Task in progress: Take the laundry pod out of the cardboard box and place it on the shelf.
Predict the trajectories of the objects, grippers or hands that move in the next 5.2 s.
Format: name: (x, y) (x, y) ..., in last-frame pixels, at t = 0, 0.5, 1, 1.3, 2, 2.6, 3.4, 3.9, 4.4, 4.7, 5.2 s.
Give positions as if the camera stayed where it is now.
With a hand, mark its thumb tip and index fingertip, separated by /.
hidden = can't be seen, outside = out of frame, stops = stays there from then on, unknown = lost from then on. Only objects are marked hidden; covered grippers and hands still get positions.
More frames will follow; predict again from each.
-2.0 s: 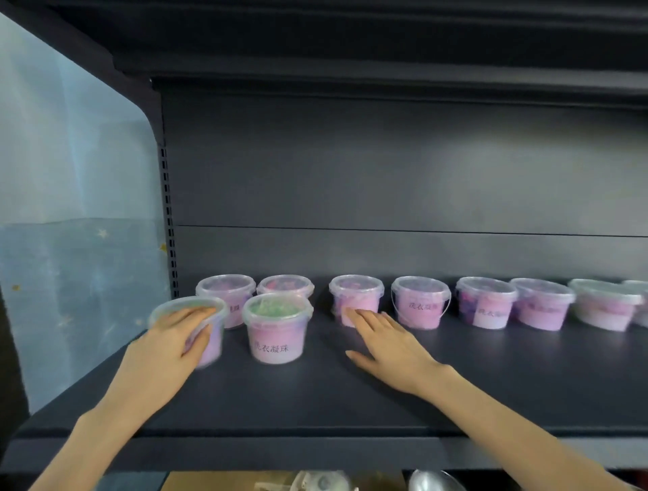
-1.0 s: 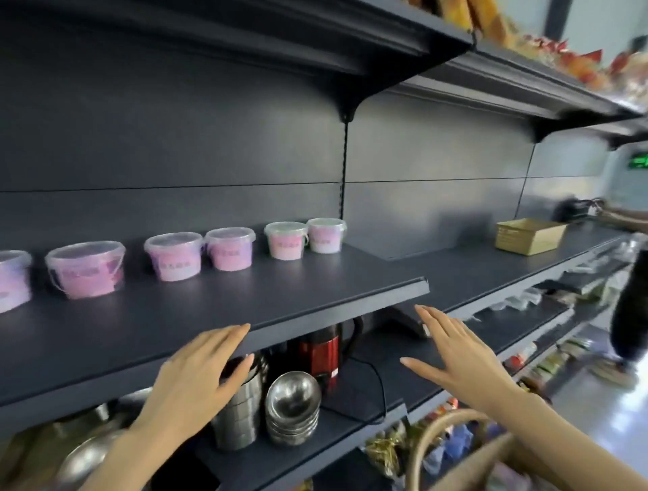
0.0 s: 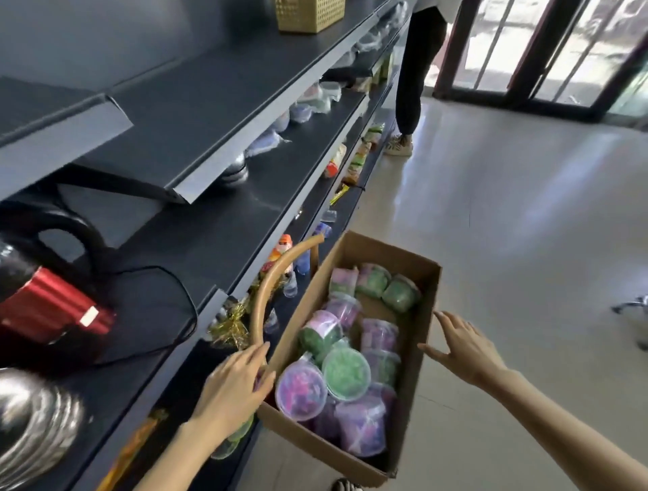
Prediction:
green laundry pod tub with pink label: (346, 374) (347, 370) (347, 349) (348, 341) (301, 350) (279, 309) (272, 266) (164, 133) hidden hidden hidden
green laundry pod tub with pink label: (320, 333) (320, 333) (320, 333) (320, 333) (320, 333) (321, 327) (334, 289) (297, 162) outside hidden hidden
left hand: (280, 366)/(271, 332) (310, 384)/(304, 372) (321, 394)/(318, 351) (317, 384)/(328, 324) (296, 379)/(285, 321) (280, 337)/(256, 289) (284, 295)/(243, 247) (192, 229)/(86, 53) unknown
right hand: (424, 338)/(436, 303) (351, 365)/(357, 342) (354, 329)/(357, 339) (350, 317)/(349, 327) (331, 318)/(329, 326) (311, 329)/(335, 306) (335, 302)/(342, 266) (302, 189)/(300, 118) (41, 11)/outside unknown

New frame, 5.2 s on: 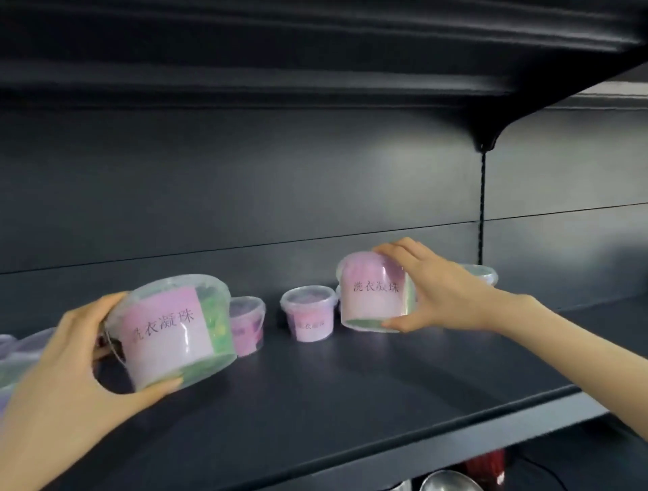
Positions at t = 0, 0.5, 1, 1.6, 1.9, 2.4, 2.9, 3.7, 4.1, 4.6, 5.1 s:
green laundry pod tub with pink label: (174, 332) outside outside outside outside outside (35, 427) (183, 368) (187, 363) (187, 363) hidden
green laundry pod tub with pink label: (376, 292) (274, 311) (125, 362) (90, 390) (84, 387) (84, 387) (84, 387) (84, 387) (84, 387) (84, 387) hidden
left hand: (172, 397)/(143, 305) outside outside outside outside outside outside outside outside unknown
right hand: (377, 323)/(368, 249) (274, 348)/(256, 278) (120, 406)/(90, 332) (81, 439)/(67, 373) outside outside outside (189, 410)/(172, 349) (197, 403)/(193, 341) (434, 484)/(442, 369) outside

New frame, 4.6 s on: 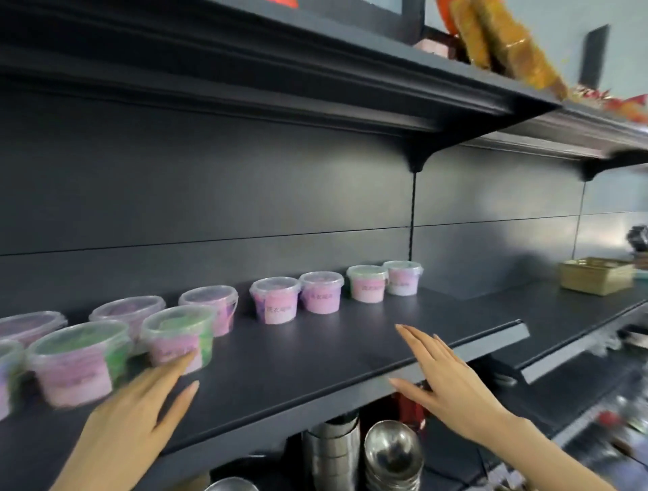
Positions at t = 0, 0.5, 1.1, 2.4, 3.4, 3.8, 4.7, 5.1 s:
right hand: (394, 380)/(395, 317) outside outside outside outside outside outside outside

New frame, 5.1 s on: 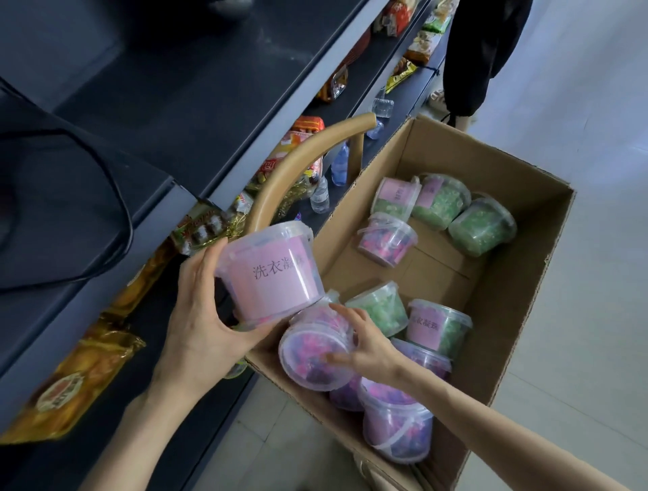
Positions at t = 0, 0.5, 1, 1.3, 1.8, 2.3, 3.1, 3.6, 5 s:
pink and purple laundry pod tub: (270, 272) (117, 381) hidden hidden hidden hidden hidden hidden hidden
pink and blue laundry pod tub: (318, 349) (306, 375) hidden hidden hidden hidden hidden hidden hidden
left hand: (291, 328)/(224, 236) outside unknown
right hand: (320, 354)/(329, 301) (332, 367)/(335, 292) unknown

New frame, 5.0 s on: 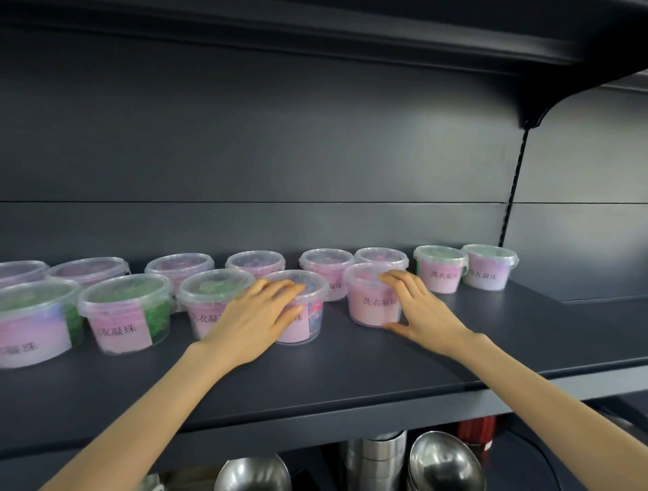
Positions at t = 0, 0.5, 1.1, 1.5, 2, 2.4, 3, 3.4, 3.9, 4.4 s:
left hand: (305, 306)/(299, 291) (310, 331)/(313, 308) (460, 421)/(434, 373) outside/(593, 479) outside outside outside outside outside outside
right hand: (383, 324)/(380, 273) (412, 342)/(429, 278) outside outside outside outside outside outside outside outside

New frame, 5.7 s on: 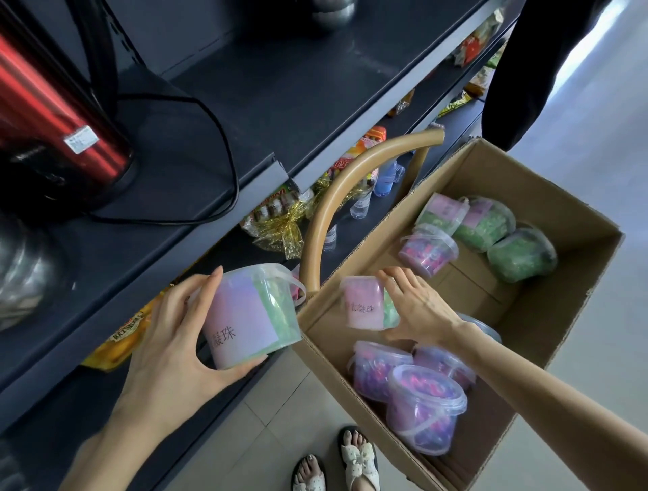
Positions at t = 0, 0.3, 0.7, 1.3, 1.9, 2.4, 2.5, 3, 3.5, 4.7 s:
green laundry pod tub with lilac label: (251, 315) (184, 299) hidden hidden hidden hidden hidden hidden hidden hidden
green laundry pod tub with pink label: (369, 303) (374, 276) (329, 88) hidden hidden hidden hidden hidden hidden hidden
left hand: (261, 362)/(220, 262) (188, 375)/(144, 215) unknown
right hand: (375, 335)/(382, 276) (388, 326)/(384, 225) (381, 206)/outside unknown

